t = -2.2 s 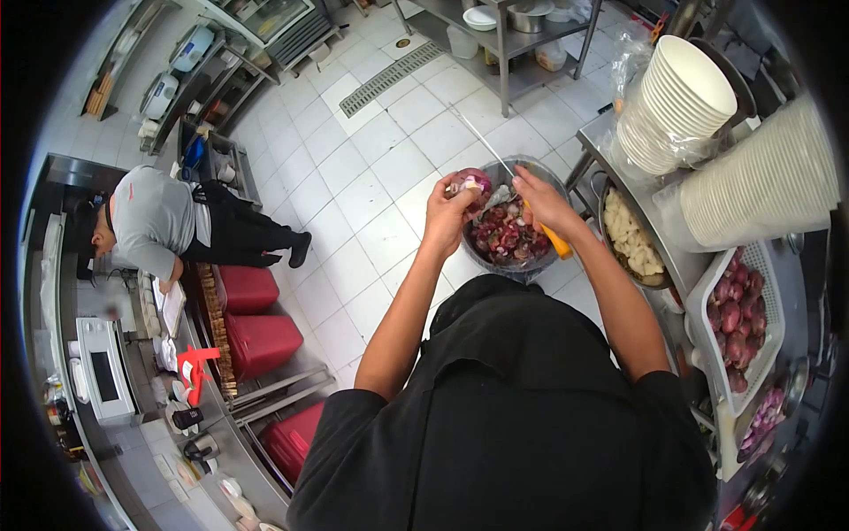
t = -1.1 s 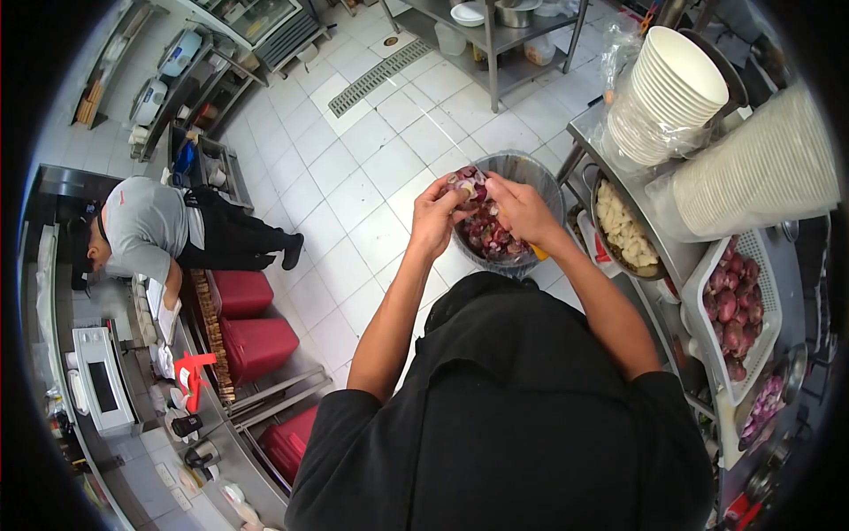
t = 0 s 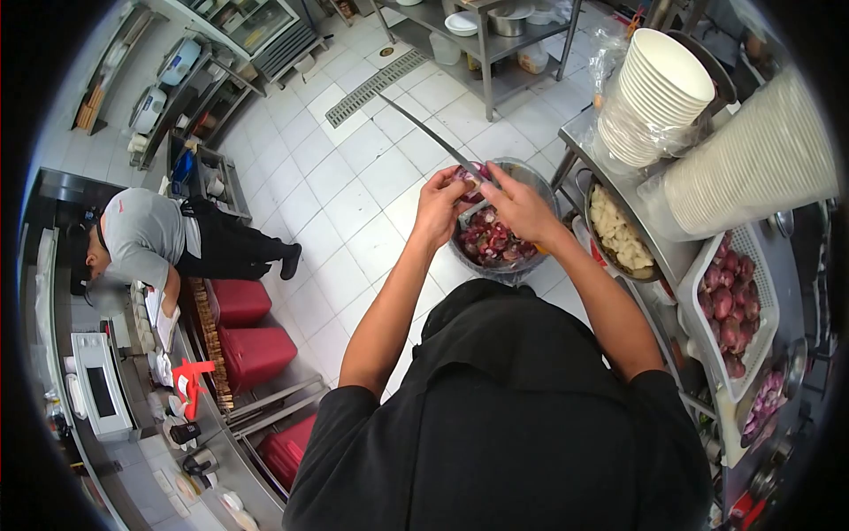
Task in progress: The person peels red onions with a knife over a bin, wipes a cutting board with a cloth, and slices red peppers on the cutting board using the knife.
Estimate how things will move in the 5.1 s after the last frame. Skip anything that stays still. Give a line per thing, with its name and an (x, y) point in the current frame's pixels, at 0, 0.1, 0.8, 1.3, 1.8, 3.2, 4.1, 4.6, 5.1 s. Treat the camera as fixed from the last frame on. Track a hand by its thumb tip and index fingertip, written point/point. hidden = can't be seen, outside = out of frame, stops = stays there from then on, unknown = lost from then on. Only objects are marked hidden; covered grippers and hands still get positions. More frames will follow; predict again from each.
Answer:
yellow-handled knife: (462, 161) (464, 160) (496, 171) (508, 170) (484, 158) (513, 178) (519, 182) (514, 180) (513, 177)
left hand: (464, 182)/(463, 169) (468, 181)/(467, 169) (467, 195)/(471, 174) (467, 183)/(467, 163) (487, 184)/(481, 171) (485, 190)/(477, 175) (475, 192)/(472, 180) (484, 186)/(472, 174) (490, 191)/(471, 178)
right hand: (485, 186)/(494, 171) (490, 187)/(498, 169) (510, 178)/(501, 198) (521, 171)/(513, 194) (504, 189)/(513, 170) (528, 173)/(526, 210) (529, 177)/(525, 207) stops

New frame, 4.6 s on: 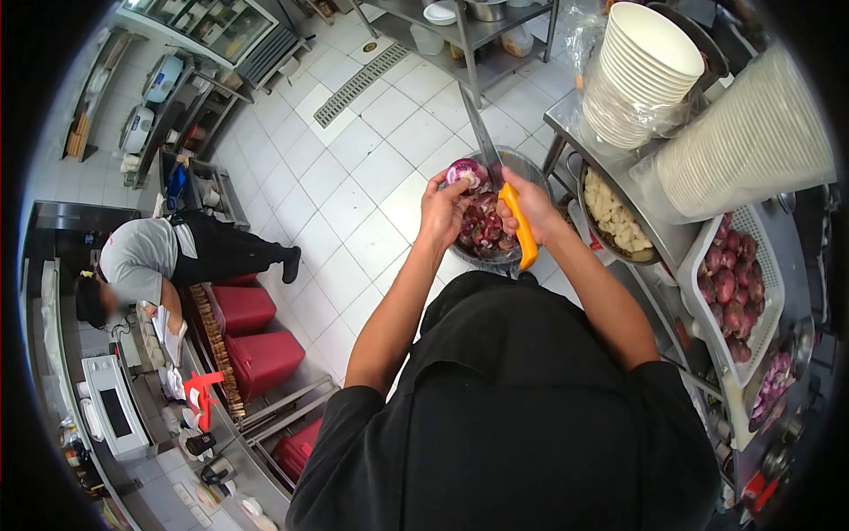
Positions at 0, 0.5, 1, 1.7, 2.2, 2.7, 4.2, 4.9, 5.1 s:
yellow-handled knife: (496, 173) (495, 170) (483, 182) (468, 183) (464, 180) (493, 180) (505, 186) (484, 165) (456, 154)
left hand: (466, 181)/(454, 170) (473, 185)/(452, 173) (457, 169)/(459, 165) (451, 172)/(453, 163) (458, 180)/(449, 168) (465, 195)/(465, 170) (463, 189)/(451, 174) (453, 177)/(446, 161) (458, 176)/(453, 159)
right hand: (506, 167)/(502, 196) (506, 167)/(502, 200) (493, 190)/(494, 188) (488, 203)/(500, 182) (485, 207)/(498, 181) (494, 171)/(485, 174) (499, 182)/(499, 168) (492, 178)/(488, 161) (488, 184)/(487, 161)

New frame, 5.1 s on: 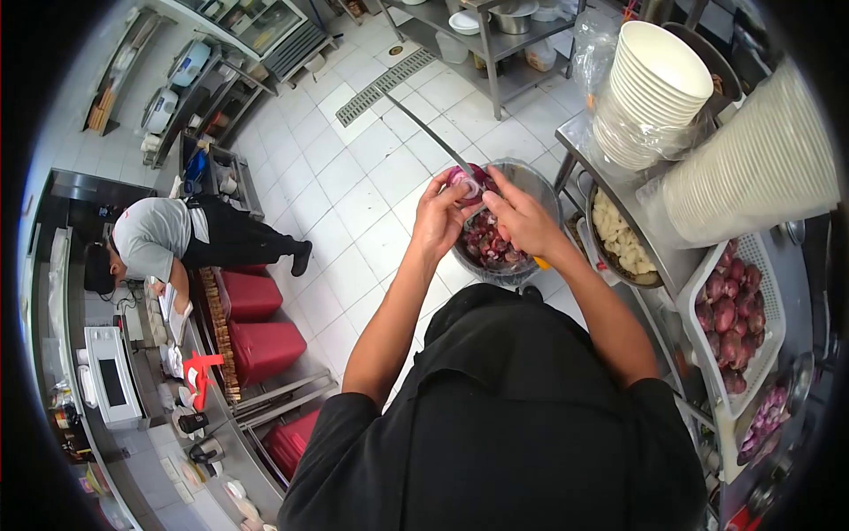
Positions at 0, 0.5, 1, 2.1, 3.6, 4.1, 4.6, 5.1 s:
yellow-handled knife: (462, 165) (483, 174) (494, 194) (451, 184) (457, 179) (499, 173) (463, 184) (452, 183)
red onion: (467, 183) (460, 197) (449, 202) (453, 202) (462, 195) (450, 199) stops
left hand: (462, 186)/(460, 169) (456, 203)/(451, 182) (452, 209)/(443, 183) (458, 209)/(445, 189) (465, 205)/(462, 181) (449, 211)/(446, 186) (449, 205)/(451, 180) (452, 210)/(450, 181)
right hand: (489, 196)/(492, 173) (492, 186)/(486, 180) (492, 189)/(493, 185) (468, 212)/(474, 189) (481, 203)/(485, 182) (504, 175)/(500, 195) (478, 199)/(480, 182) (476, 202)/(475, 189)

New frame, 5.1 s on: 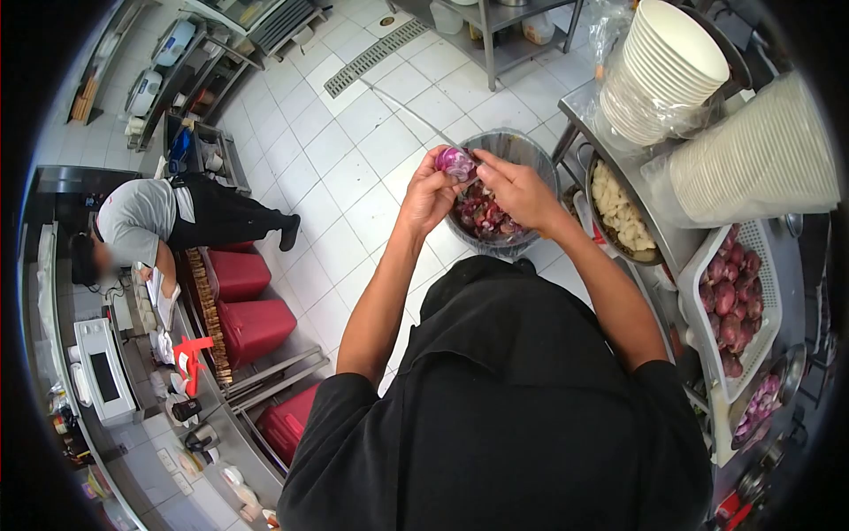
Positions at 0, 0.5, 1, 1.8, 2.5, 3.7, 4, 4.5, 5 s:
yellow-handled knife: (455, 147) (497, 150) (455, 155) (458, 156) (479, 144) (491, 152) (475, 148) (490, 146) (507, 151)
red onion: (456, 165) (453, 165) (455, 167) (454, 172) (449, 171) (453, 171) (452, 168) (448, 158) (477, 162)
left hand: (454, 177)/(452, 147) (450, 175)/(446, 151) (462, 172)/(455, 156) (457, 181)/(451, 160) (450, 186)/(442, 158) (450, 184)/(446, 156) (451, 178)/(448, 156) (432, 153)/(443, 151) (465, 160)/(477, 155)
right hand: (483, 168)/(478, 155) (501, 149)/(497, 163) (474, 177)/(486, 150) (477, 170)/(476, 158) (489, 158)/(489, 153) (497, 151)/(493, 166) (483, 160)/(489, 148) (503, 166)/(500, 157) (530, 190)/(531, 168)

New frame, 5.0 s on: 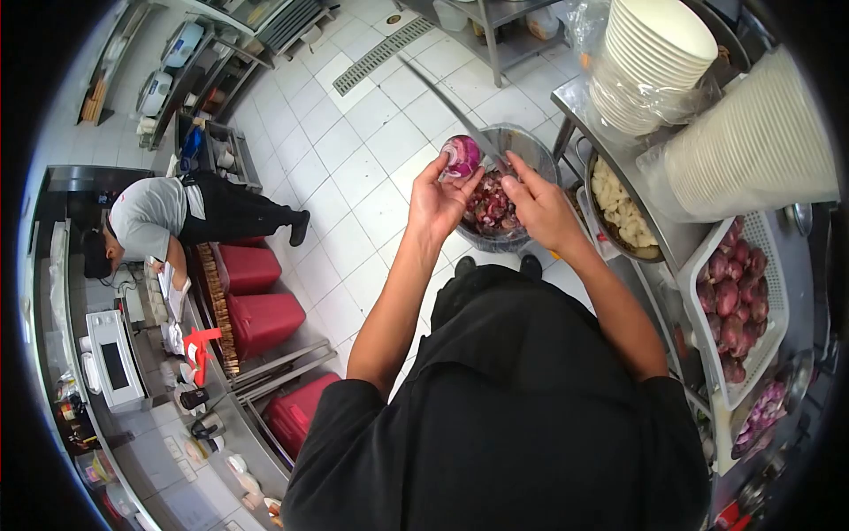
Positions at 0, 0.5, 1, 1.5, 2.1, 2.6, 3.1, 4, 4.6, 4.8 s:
yellow-handled knife: (486, 145) (452, 157) (590, 308) (617, 445) (622, 443) (638, 420) (634, 441) (631, 342) (526, 222) (507, 205)
red onion: (459, 157) (473, 160) (489, 238) (717, 452) hidden hidden hidden hidden hidden hidden
red onion: hidden hidden hidden hidden hidden hidden (745, 328) (584, 206) (470, 129) (451, 143)
left hand: (446, 154)/(459, 150) (456, 169)/(453, 152) (490, 224)/(497, 219) (727, 455)/(733, 435) (743, 442)/(750, 431) (724, 330)/(745, 316) (729, 354)/(743, 330) (593, 211)/(579, 177) (470, 128)/(464, 113) (453, 139)/(447, 126)
right hand: (507, 183)/(513, 161) (471, 207)/(492, 162) (579, 344)/(602, 326) (609, 453)/(607, 453) (618, 447)/(619, 446) (632, 427)/(639, 422) (630, 451)/(630, 446) (629, 389)/(637, 363) (539, 274)/(561, 249) (527, 258)/(547, 226)

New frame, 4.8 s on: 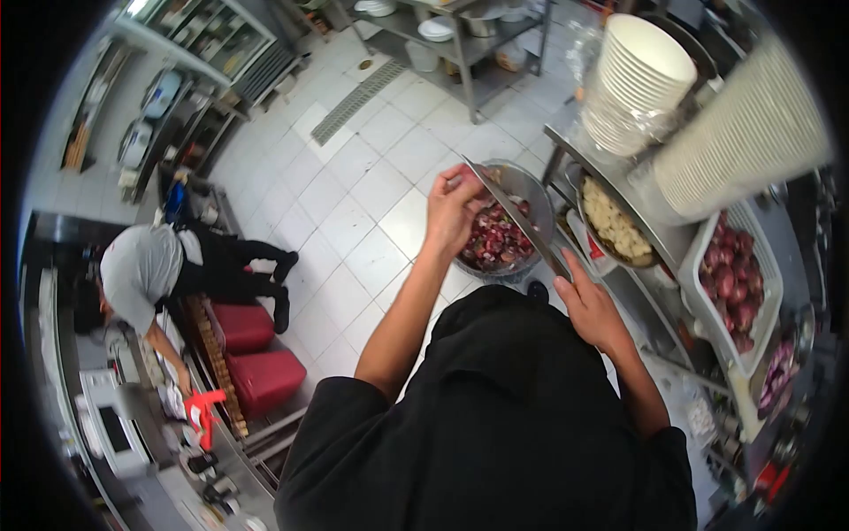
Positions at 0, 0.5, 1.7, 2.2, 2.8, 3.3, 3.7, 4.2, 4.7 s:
yellow-handled knife: (533, 236) (501, 220) (510, 190) (508, 193) (471, 199) (473, 199) (465, 193) (456, 190) (480, 185)
red onion: (471, 183) (476, 218) (474, 201) (462, 197) (466, 189) (475, 193) (476, 195) (476, 193) (474, 199)
left hand: (475, 179)/(465, 167) (480, 219)/(468, 204) (470, 205)/(469, 190) (448, 200)/(463, 188) (451, 190)/(463, 179) (464, 197)/(471, 185) stops
right hand: (560, 281)/(569, 250) (502, 215)/(503, 211) (518, 190)/(516, 214) (506, 184)/(504, 183) (501, 221)/(502, 200) (502, 226)/(505, 194) (495, 223)/(498, 189) (489, 216)/(490, 185) (498, 192)/(487, 207)

